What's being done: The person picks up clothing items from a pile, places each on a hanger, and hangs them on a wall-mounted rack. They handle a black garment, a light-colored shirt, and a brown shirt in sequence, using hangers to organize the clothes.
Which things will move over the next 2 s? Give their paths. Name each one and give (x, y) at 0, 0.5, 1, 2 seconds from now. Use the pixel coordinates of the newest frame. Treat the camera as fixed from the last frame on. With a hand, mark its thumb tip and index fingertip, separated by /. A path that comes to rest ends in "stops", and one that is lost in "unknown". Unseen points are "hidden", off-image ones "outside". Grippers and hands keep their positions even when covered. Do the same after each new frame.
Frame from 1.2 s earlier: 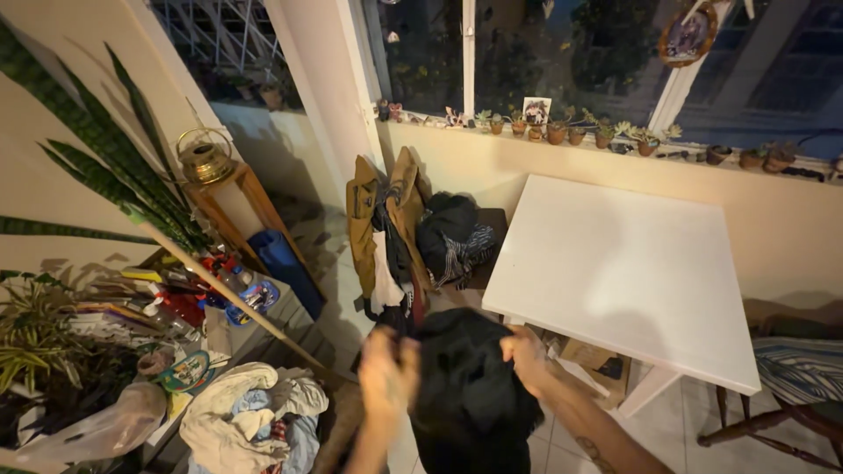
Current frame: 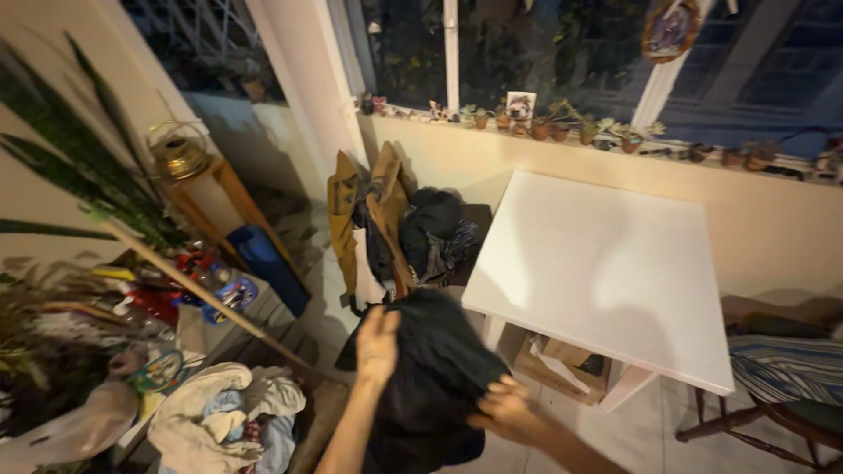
black garment: (424, 379) (448, 410) (432, 432) (478, 394)
left hand: (387, 317)/(390, 310) (422, 348)/(435, 353) (435, 393)/(423, 371) (428, 365)/(431, 351)
right hand: (471, 414)/(486, 407) (457, 380)/(452, 375) (456, 388)/(464, 392) (524, 347)/(520, 342)

